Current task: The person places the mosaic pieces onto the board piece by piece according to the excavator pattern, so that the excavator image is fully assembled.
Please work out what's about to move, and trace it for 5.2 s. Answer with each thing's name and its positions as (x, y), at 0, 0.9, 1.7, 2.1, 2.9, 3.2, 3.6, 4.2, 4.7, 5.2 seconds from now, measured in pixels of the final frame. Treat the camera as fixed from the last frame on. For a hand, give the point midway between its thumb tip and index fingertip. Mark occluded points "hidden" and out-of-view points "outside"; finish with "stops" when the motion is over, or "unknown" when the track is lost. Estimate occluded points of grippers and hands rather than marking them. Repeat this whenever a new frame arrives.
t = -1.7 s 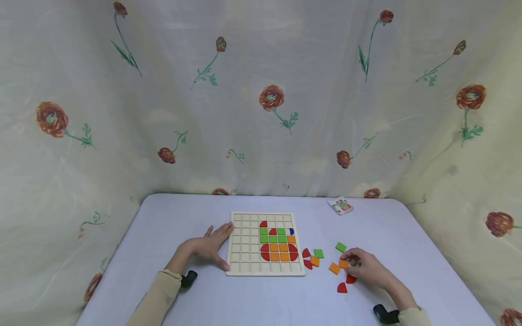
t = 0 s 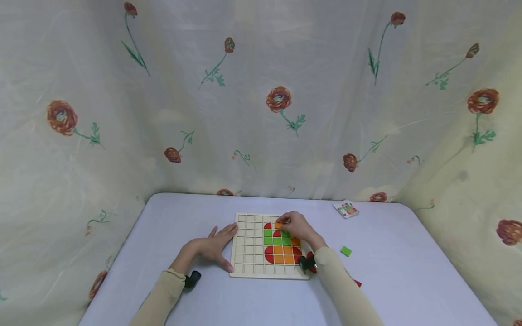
red quarter-circle tile: (358, 283) (358, 283) (355, 283) (355, 283) (358, 281) (360, 279) (363, 277) (336, 253) (292, 227) (285, 226)
right hand: (282, 221) (284, 220) (348, 271) (353, 276) (360, 271) (363, 272) (363, 271) (336, 250) (294, 225) (289, 223)

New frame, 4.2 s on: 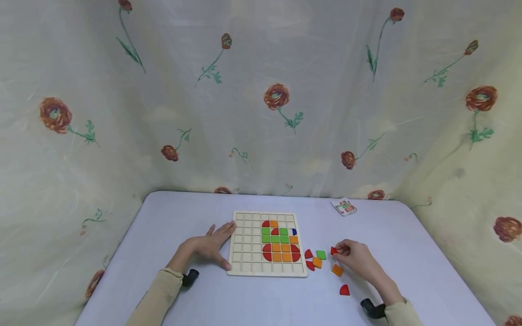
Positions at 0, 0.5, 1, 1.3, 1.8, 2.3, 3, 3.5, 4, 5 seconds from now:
red quarter-circle tile: (334, 251) (290, 225) (283, 224) stops
green square tile: (321, 254) (321, 254) (321, 254) (321, 254) (321, 254) (321, 254) (327, 260) (333, 265) stops
orange square tile: (337, 270) (337, 270) (337, 270) (337, 270) (337, 270) (337, 270) (337, 270) (344, 271) (352, 273) (296, 240)
right hand: (334, 247) (292, 223) (287, 221) (286, 220) (295, 219) (317, 242) (327, 255) (338, 259) (351, 266) (299, 235)

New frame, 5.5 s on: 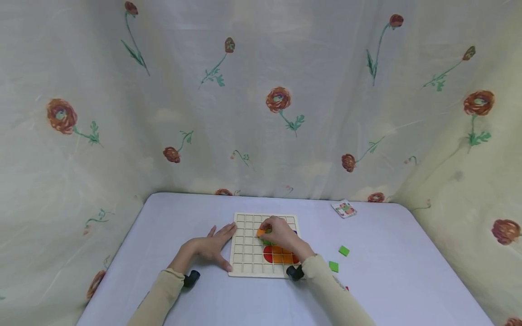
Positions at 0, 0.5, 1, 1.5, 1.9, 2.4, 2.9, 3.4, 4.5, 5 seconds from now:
green square tile: (334, 266) (334, 266) (334, 266) (334, 266) (335, 266) (321, 256) (268, 236) (250, 231) stops
right hand: (265, 229) (263, 228) (265, 227) (310, 246) (334, 261) (320, 251) (272, 233) (254, 227) (253, 227) (270, 230)

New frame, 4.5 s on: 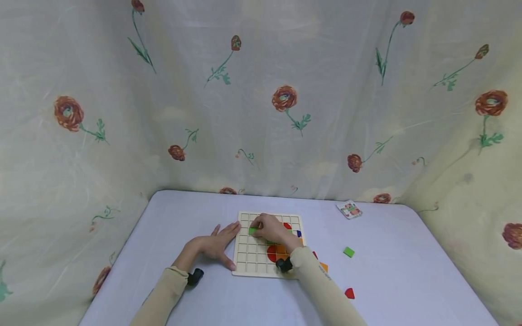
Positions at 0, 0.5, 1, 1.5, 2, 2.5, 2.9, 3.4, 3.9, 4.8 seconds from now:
red quarter-circle tile: (349, 293) (349, 293) (349, 293) (349, 293) (332, 274) (277, 243) (248, 230) stops
right hand: (257, 226) (274, 230) (329, 269) (350, 285) (333, 268) (279, 240) (255, 224) (250, 226) (250, 226) (324, 243)

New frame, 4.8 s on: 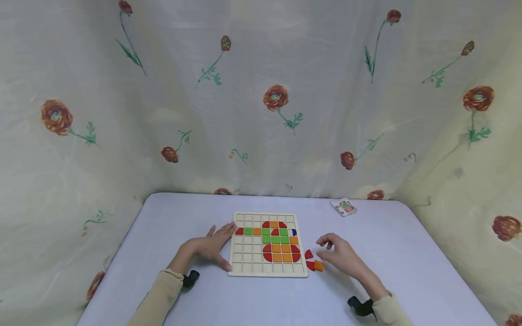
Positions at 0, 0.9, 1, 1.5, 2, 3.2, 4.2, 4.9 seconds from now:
green square tile: hidden (344, 250) (344, 250) (343, 249) (343, 249) (343, 249) (343, 249) (310, 244)
orange square tile: (319, 265) (319, 265) (319, 265) (319, 265) (306, 253) (274, 281) (295, 297) (295, 297)
right hand: (318, 241) (339, 247) (334, 249) (319, 258) (306, 247) (276, 274) (343, 245) (312, 240)

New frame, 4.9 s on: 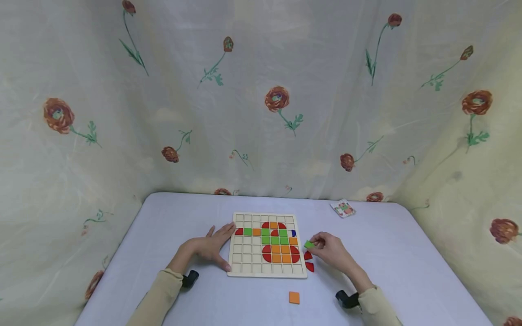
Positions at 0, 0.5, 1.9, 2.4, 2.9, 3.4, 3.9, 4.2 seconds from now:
green square tile: (309, 244) (249, 242) (238, 239) stops
orange square tile: (294, 297) (294, 297) (294, 297) (294, 297) (292, 297) (288, 295) (255, 256) (242, 247)
right hand: (311, 241) (255, 238) (254, 236) (287, 271) (295, 287) (290, 286) (260, 251) (248, 242)

